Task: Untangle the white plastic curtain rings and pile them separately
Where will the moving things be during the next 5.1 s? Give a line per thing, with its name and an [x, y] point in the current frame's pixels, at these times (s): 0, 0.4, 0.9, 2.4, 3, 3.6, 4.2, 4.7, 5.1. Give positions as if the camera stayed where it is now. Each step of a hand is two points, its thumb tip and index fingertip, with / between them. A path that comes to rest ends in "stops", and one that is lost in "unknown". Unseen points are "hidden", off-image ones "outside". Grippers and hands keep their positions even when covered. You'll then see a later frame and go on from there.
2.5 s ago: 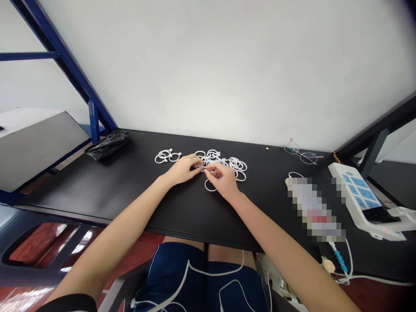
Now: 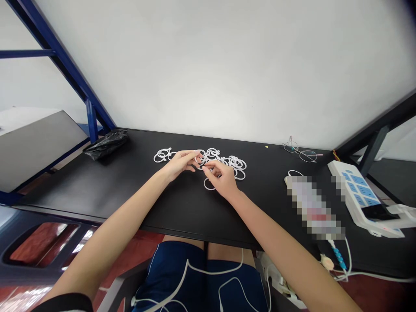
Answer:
left hand: [200, 151]/[202, 157] [200, 152]/[203, 160] [201, 155]/[203, 162] [205, 162]/[207, 162] stops
right hand: [204, 169]/[204, 168] [204, 170]/[203, 164] [205, 170]/[203, 167] [210, 163]/[213, 161] [209, 162]/[209, 165] [210, 163]/[210, 167] [210, 164]/[211, 173] stops

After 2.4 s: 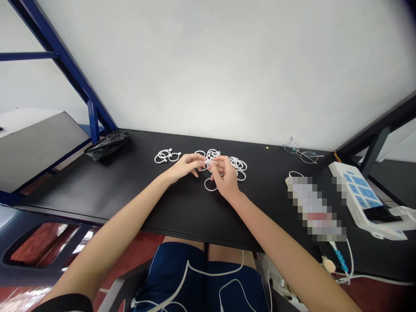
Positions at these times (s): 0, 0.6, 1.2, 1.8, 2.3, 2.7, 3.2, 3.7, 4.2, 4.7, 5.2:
white plastic curtain ring: [206, 162] [203, 159] [203, 160] [203, 161] [203, 160] [203, 161] [202, 161] [203, 161] [204, 162] [187, 153] [183, 155]
left hand: [206, 163]/[208, 163] [204, 159]/[207, 157] [207, 162]/[210, 161] [205, 162]/[209, 163] [204, 162]/[209, 163] [205, 162]/[209, 164] [205, 161]/[209, 164] [205, 159]/[208, 165] [205, 156]/[209, 165] [194, 153]/[187, 153] [186, 157]/[183, 158]
right hand: [211, 164]/[213, 162] [210, 164]/[209, 166] [211, 164]/[211, 168] [211, 165]/[212, 174] [211, 165]/[212, 174] [210, 166]/[212, 174] [211, 165]/[212, 174] [211, 165]/[211, 166] [207, 168]/[206, 165] stops

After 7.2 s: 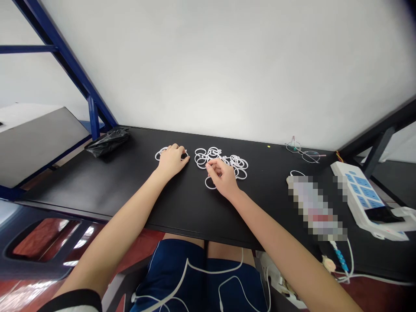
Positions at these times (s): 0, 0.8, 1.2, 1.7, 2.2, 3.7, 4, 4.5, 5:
white plastic curtain ring: [185, 154] [186, 156] [187, 153] [186, 154] [172, 150] stops
left hand: [188, 156]/[185, 154] [180, 154]/[183, 155] [180, 154]/[183, 155] [179, 155]/[184, 154] [177, 153]/[185, 149] [213, 168]/[215, 157] [210, 164]/[212, 157] [205, 159]/[204, 152] [202, 159]/[202, 146]
right hand: [208, 166]/[207, 169] [208, 166]/[207, 169] [208, 166]/[207, 169] [208, 166]/[207, 170] [209, 165]/[209, 168] [218, 158]/[215, 161] stops

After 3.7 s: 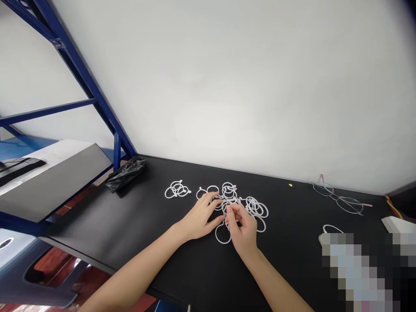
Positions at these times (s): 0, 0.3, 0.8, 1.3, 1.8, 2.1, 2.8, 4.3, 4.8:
white plastic curtain ring: [202, 194] [202, 194] [203, 196] [205, 199] [206, 204] [206, 204] [179, 187] [184, 185] [184, 185]
left hand: [222, 217]/[225, 203] [219, 211]/[222, 201] [214, 203]/[214, 192] [210, 202]/[211, 187] [205, 199]/[209, 192] [204, 199]/[210, 195] [176, 184]/[181, 182] [217, 207]/[211, 212] [229, 219]/[230, 201]
right hand: [228, 209]/[225, 211] [229, 209]/[226, 211] [229, 208]/[226, 210] [229, 208]/[226, 211] [228, 208]/[226, 212] [228, 208]/[226, 212] [230, 208]/[227, 211] [227, 213]/[224, 205] [237, 211]/[234, 206]

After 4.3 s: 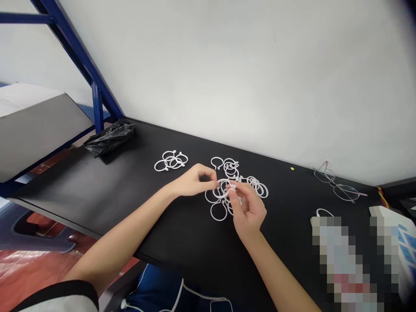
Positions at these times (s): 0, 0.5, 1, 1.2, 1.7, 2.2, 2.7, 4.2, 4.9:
white plastic curtain ring: [224, 187] [232, 185] [228, 189] [227, 189] [226, 191] [226, 192] [224, 190] [185, 153] [199, 156]
left hand: [220, 185]/[212, 189] [238, 200]/[239, 180] [232, 216]/[237, 181] [231, 218]/[237, 182] [228, 217]/[236, 185] [226, 225]/[236, 184] [227, 225]/[234, 184] [178, 158]/[189, 155] [202, 152]/[208, 155]
right hand: [231, 193]/[229, 184] [245, 192]/[243, 186] [243, 199]/[247, 194] [245, 203]/[251, 197] [245, 205]/[248, 202] [245, 207]/[249, 203] [242, 208]/[245, 199] [240, 192]/[234, 189] [239, 192]/[233, 189]

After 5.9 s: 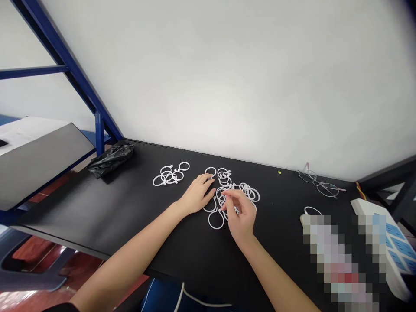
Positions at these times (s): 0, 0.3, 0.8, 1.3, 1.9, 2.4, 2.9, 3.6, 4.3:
white plastic curtain ring: [211, 172] [208, 171] [212, 173] [214, 181] [216, 191] [218, 201] [217, 202] [215, 205] [215, 205]
left hand: [215, 190]/[217, 180] [213, 187]/[215, 177] [214, 185]/[220, 183] [219, 191]/[221, 189] [220, 197]/[227, 193] [220, 202]/[231, 192] [217, 199]/[222, 196] [210, 200]/[216, 209] [211, 200]/[215, 210]
right hand: [228, 196]/[223, 194] [228, 196]/[223, 195] [228, 197]/[222, 195] [223, 197]/[221, 194] [225, 197]/[224, 193] [224, 198]/[227, 199] [221, 204]/[223, 206] [217, 211]/[220, 224] [218, 211]/[220, 225]

